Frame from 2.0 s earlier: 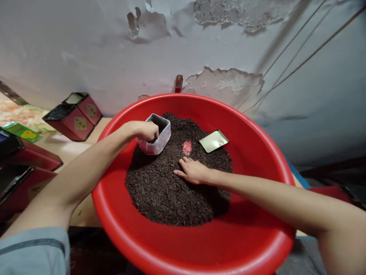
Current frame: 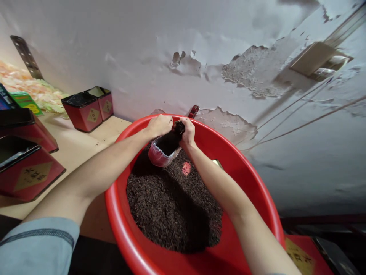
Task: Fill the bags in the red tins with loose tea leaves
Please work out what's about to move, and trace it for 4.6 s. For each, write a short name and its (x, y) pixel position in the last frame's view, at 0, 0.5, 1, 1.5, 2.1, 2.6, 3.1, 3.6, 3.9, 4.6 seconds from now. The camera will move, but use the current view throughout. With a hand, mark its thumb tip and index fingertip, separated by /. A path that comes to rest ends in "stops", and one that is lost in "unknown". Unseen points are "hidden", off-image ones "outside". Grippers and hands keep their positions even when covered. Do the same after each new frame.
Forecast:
red tea tin: (165, 151) (165, 151) (165, 151) (165, 151) (165, 151) (166, 149) (199, 160) (197, 162) (198, 160) (202, 161)
clear plastic liner bag: (165, 149) (165, 149) (165, 149) (165, 149) (165, 149) (166, 147) (200, 155) (197, 157) (199, 156) (203, 158)
left hand: (171, 121)/(171, 125) (170, 119)/(171, 124) (170, 118)/(171, 122) (196, 159)/(193, 158) (187, 221)/(186, 195) (185, 214)/(183, 196) (182, 210)/(186, 182) (181, 201)/(181, 181) (178, 192)/(181, 182) (208, 154)/(208, 149)
right hand: (182, 116)/(181, 122) (179, 115)/(179, 125) (190, 110)/(182, 123) (189, 197)/(193, 192) (198, 167)/(189, 150) (178, 152)/(164, 136) (201, 164)/(206, 144) (198, 165)/(201, 146) (198, 165)/(202, 141) (214, 156)/(208, 155)

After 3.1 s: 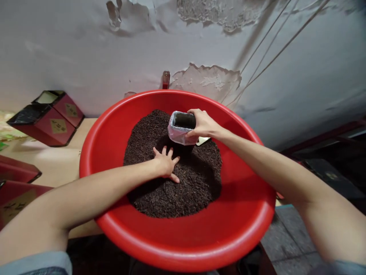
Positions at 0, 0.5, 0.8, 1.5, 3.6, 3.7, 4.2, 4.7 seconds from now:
left hand: (180, 184)/(180, 157) (177, 176)/(174, 159) (173, 170)/(175, 159) (186, 124)/(186, 119) (154, 153)/(153, 144) (154, 153)/(153, 144) (164, 116)/(165, 111) (195, 118)/(200, 107)
right hand: (186, 136)/(186, 114) (184, 138)/(182, 117) (183, 139)/(181, 112) (198, 123)/(192, 124) unknown

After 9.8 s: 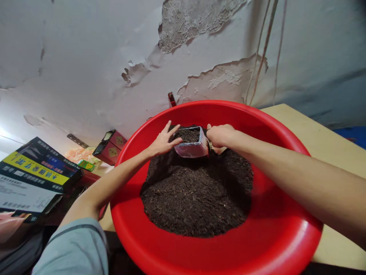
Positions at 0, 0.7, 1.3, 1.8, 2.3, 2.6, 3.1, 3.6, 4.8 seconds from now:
left hand: (181, 138)/(178, 126) (170, 176)/(169, 173) (191, 135)/(196, 129) (191, 148)/(184, 126) (189, 149)/(180, 123) (169, 177)/(169, 155) (165, 181)/(168, 174) (175, 136)/(179, 131) (178, 127)/(184, 122)
right hand: (210, 142)/(206, 132) (196, 129)/(190, 117) (210, 128)/(207, 121) (208, 127)/(207, 121) (196, 133)/(189, 136) unknown

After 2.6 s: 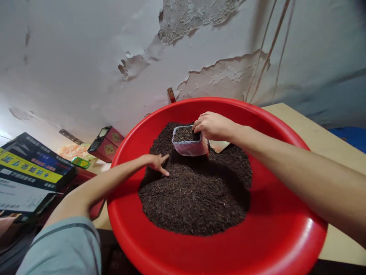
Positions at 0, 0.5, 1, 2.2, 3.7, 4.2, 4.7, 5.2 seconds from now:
left hand: (168, 176)/(167, 153) (163, 179)/(166, 173) (175, 134)/(179, 128) (178, 124)/(184, 120) (189, 126)/(198, 120) (195, 124)/(201, 120) (187, 125)/(190, 125) (175, 140)/(179, 142)

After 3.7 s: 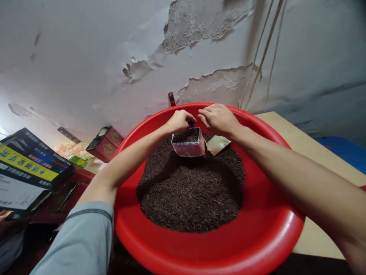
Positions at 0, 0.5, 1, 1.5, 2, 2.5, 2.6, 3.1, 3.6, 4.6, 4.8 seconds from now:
clear plastic liner bag: (188, 143) (188, 143) (188, 143) (186, 143) (179, 141) (162, 137) (160, 138) (161, 138) (169, 134) (167, 135) (166, 137)
left hand: (188, 128)/(197, 123) (194, 126)/(199, 123) (186, 127)/(189, 127) (174, 141)/(177, 143) (176, 147)/(174, 146) (162, 126)/(164, 122) (160, 124)/(162, 120) (162, 130)/(164, 128) (150, 122)/(153, 117) (178, 137)/(179, 132) (178, 145)/(171, 127)
right hand: (199, 116)/(198, 114) (200, 114)/(200, 113) (200, 116)/(201, 117) (207, 152)/(203, 146) (197, 145)/(200, 145) (195, 125)/(197, 125) (192, 123)/(195, 121) (198, 125)/(198, 126) (200, 106)/(201, 101) (182, 138)/(180, 136) (181, 137)/(177, 132)

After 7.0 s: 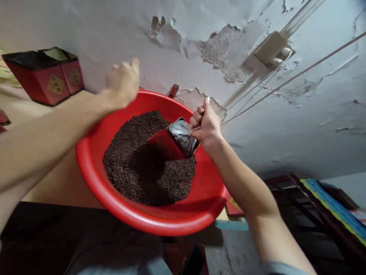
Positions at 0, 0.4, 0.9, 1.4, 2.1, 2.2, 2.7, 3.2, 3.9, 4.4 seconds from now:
red tea tin: (172, 142) (172, 145) (169, 149) (169, 149) (177, 154) (177, 155) (174, 151) (177, 154) (166, 158) (169, 155)
clear plastic liner bag: (184, 136) (181, 141) (172, 144) (167, 142) (180, 151) (182, 155) (176, 151) (178, 148) hidden hidden
black and gold tin lid: (186, 145) (186, 145) (186, 145) (186, 145) (186, 145) (186, 145) (184, 145) (214, 131) (175, 146) (177, 143)
left hand: (152, 96)/(141, 79) (177, 164)/(181, 131) (166, 132)/(168, 127) (163, 162)/(179, 138) (170, 164)/(182, 162) (173, 165)/(182, 163) (178, 170)/(180, 164) (184, 172)/(180, 168) (166, 192)/(167, 177) (157, 188)/(170, 167)
right hand: (209, 94)/(202, 115) (208, 89)/(198, 112) (201, 95)/(191, 119) (172, 143)/(180, 152) (191, 168)/(191, 166) (193, 151)/(193, 146) (186, 152)/(179, 136) (210, 143)/(227, 134) (176, 165)/(189, 164) (176, 161)/(188, 163)

